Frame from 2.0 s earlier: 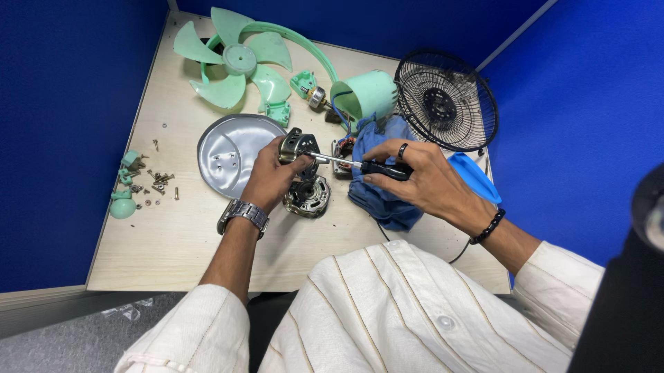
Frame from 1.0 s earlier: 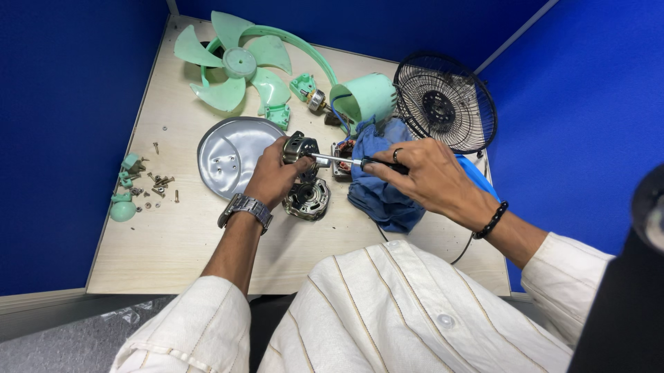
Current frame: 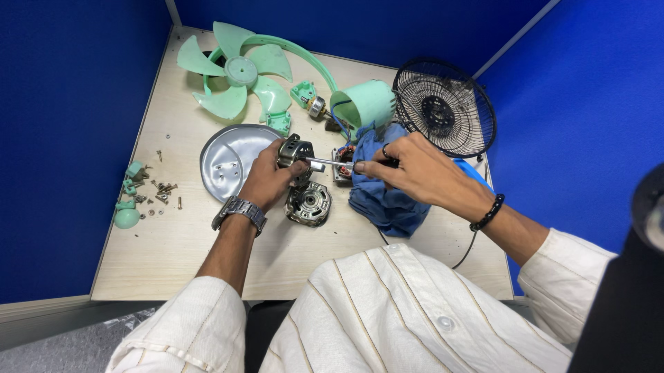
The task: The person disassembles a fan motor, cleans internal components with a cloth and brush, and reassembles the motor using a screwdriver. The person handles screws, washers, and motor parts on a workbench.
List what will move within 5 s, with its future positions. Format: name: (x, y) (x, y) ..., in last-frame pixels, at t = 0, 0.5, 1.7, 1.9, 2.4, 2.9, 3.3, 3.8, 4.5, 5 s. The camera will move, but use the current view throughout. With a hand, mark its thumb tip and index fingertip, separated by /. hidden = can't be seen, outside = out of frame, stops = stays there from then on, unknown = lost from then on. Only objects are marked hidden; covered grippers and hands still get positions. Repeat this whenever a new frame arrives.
black-handled screwdriver: (357, 166) (354, 165) (355, 160) (358, 165) (350, 164) (353, 161) (351, 169) (353, 173) (450, 193) (437, 177)
metal motor end cover: (296, 153) (295, 149) (296, 149) (301, 149) (297, 145) (297, 145) (299, 147) (298, 148) (250, 153) (253, 164)
left hand: (305, 165)/(288, 142) (304, 161)/(289, 138) (305, 161)/(295, 137) (308, 164)/(290, 137) (306, 157)/(287, 131) (304, 159)/(288, 132) (306, 163)/(288, 134) (303, 162)/(288, 137) (240, 131)/(235, 134) (227, 145)/(224, 145)
right hand: (365, 173)/(378, 177) (366, 169)/(387, 186) (362, 173)/(366, 157) (373, 164)/(384, 174) (366, 170)/(372, 167) (367, 173)/(376, 161) (363, 186)/(374, 171) (361, 169)/(371, 192) (450, 209)/(460, 206) (427, 203)/(434, 172)

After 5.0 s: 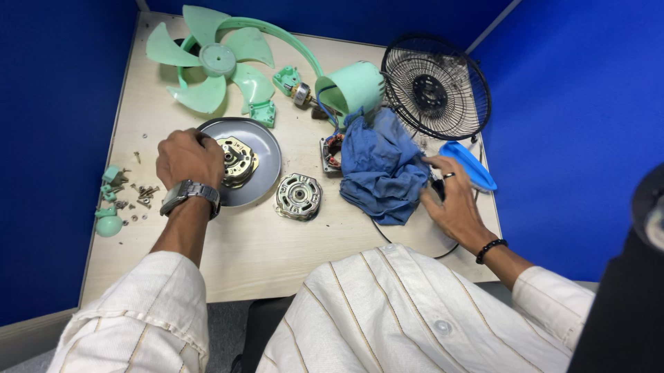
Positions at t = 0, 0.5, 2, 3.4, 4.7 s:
blue cloth: (382, 168) (434, 140) (366, 194) (343, 169) (385, 191)
motor rotor with shaft: (301, 94) hidden (333, 144) hidden (327, 134)
left hand: (208, 142)/(205, 142) (311, 105)/(311, 66) (345, 146)/(327, 163) (321, 138)/(307, 155) (300, 105)/(324, 121)
right hand: (420, 190)/(426, 158) (476, 154)/(470, 149) (375, 170)/(378, 180) (343, 177)/(345, 176) (407, 205)/(404, 175)

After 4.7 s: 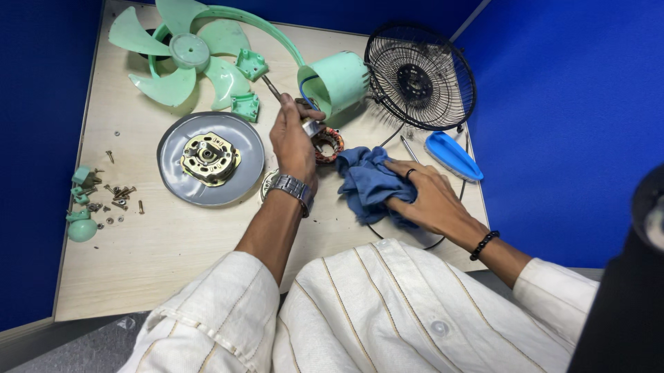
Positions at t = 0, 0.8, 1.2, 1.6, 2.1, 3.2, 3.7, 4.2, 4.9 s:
blue cloth: (371, 182) (349, 195) (368, 188) (314, 137) (335, 150) (370, 177) (357, 190) stops
motor rotor with shaft: (310, 124) (294, 101) (311, 112) (305, 121) (312, 122) (319, 144) (315, 138) (326, 141) (317, 134)
blue scrub brush: (453, 156) (453, 156) (453, 156) (453, 156) (453, 156) (453, 156) (448, 153) (351, 130) (373, 145)
left hand: (281, 95)/(308, 111) (254, 84)/(281, 91) (288, 82)/(307, 94) (310, 97)/(320, 114) (322, 105)/(324, 115) (298, 128)/(313, 128) (283, 101)/(306, 114) (317, 113)/(332, 114) (303, 113)/(313, 118)
right hand: (394, 196)/(391, 166) (376, 190)/(370, 168) (392, 159)/(385, 161) (343, 160)/(341, 147) (347, 137)/(342, 134) (393, 160)/(400, 154) (444, 169)/(461, 146) (361, 154)/(364, 112) (375, 150)/(374, 128)

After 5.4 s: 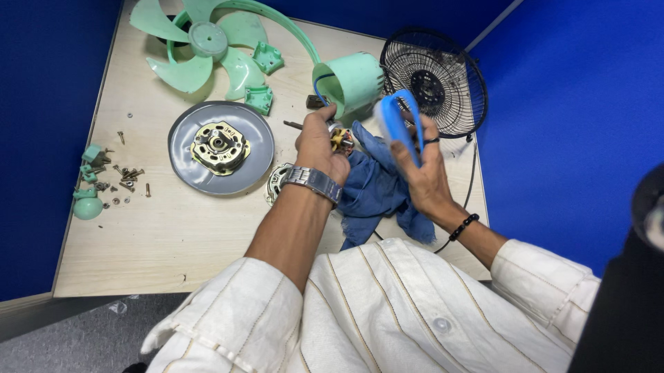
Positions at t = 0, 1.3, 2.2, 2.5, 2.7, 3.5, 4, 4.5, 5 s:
blue cloth: (377, 190) (379, 187) (359, 166) (378, 160) (362, 176) (362, 166) (356, 173) (366, 178) (370, 184)
motor rotor with shaft: (335, 136) (339, 129) (335, 137) (343, 141) (340, 145) (338, 156) (329, 149) (340, 146) (334, 135)
blue scrub brush: (399, 128) (450, 172) stops
left hand: (330, 106)/(334, 110) (323, 99)/(329, 106) (331, 118)/(341, 117) (332, 121)/(338, 121) (325, 121)/(335, 118) (328, 135)/(340, 134) (325, 127)/(334, 127) (330, 126)/(341, 129) (334, 115)/(342, 122)
right hand: (394, 141)/(407, 112) (403, 181)/(418, 164) (361, 140)/(362, 135) (394, 122)/(393, 118) (360, 151)/(359, 135) (354, 163)/(356, 147) (364, 159)/(354, 142) (370, 149)/(372, 149) (355, 162)/(350, 137)

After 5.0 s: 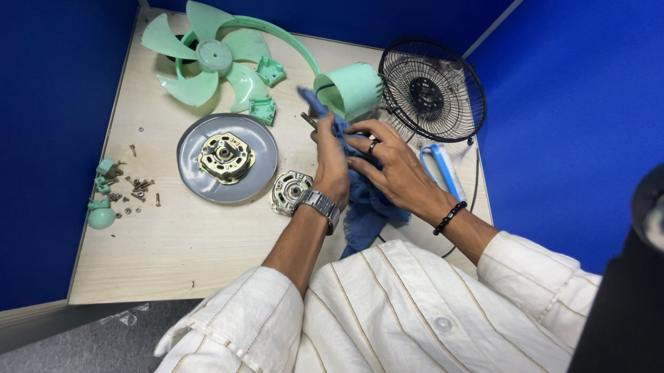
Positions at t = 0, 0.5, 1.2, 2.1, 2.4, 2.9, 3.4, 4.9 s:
blue cloth: (362, 186) (374, 184) (370, 182) (363, 191) (366, 193) (366, 195) (374, 196) (382, 209)
motor rotor with shaft: (330, 139) (333, 139) (343, 141) (343, 147) (343, 158) (340, 154) (272, 162) (391, 186)
left hand: (328, 119)/(338, 126) (322, 113)/(317, 107) (321, 103)/(336, 114) (316, 95)/(341, 85) (318, 103)/(342, 96) (317, 101)/(338, 95) (228, 119)/(260, 139) (258, 164)/(214, 124)
right hand: (350, 165)/(344, 141) (379, 149)/(382, 135) (362, 152)/(365, 132) (348, 164)/(345, 135) (355, 164)/(351, 149) (346, 162)/(337, 143) (398, 172)/(410, 157) (386, 181)/(378, 170)

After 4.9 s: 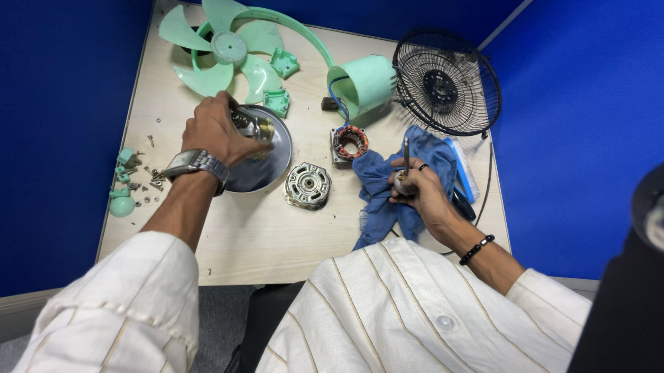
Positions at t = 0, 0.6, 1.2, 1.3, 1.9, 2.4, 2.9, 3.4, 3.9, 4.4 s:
metal motor end cover: (250, 131) (358, 190) (348, 187) (348, 190) (339, 199) (355, 191) (358, 187) (346, 187) stops
motor rotor with shaft: (405, 180) (439, 173) hidden hidden hidden (443, 186) stops
copper-wound stator: (350, 144) (350, 144) (350, 144) (350, 144) (337, 150) (377, 155) (376, 171) (358, 180) stops
green cylindrical motor housing: (362, 85) (362, 85) (362, 85) (362, 85) (362, 85) (353, 101) (352, 107) stops
small black capacitor: (330, 104) (330, 104) (330, 104) (330, 104) (330, 104) (344, 128) (342, 144) (337, 152) stops
left hand: (273, 151)/(232, 109) (371, 219)/(354, 154) (364, 215)/(339, 161) (364, 216)/(338, 164) (354, 227)/(334, 171) (361, 208)/(353, 169) (351, 179)/(358, 159) (339, 165)/(361, 156) stops
right hand: (400, 175)/(392, 164) (422, 184)/(436, 166) (409, 171)/(416, 148) (378, 160)/(385, 132) (334, 168)/(348, 134) (389, 178)/(371, 133) (393, 194)/(372, 148) (363, 205)/(363, 162) (357, 206)/(358, 158) (357, 206)/(365, 160)

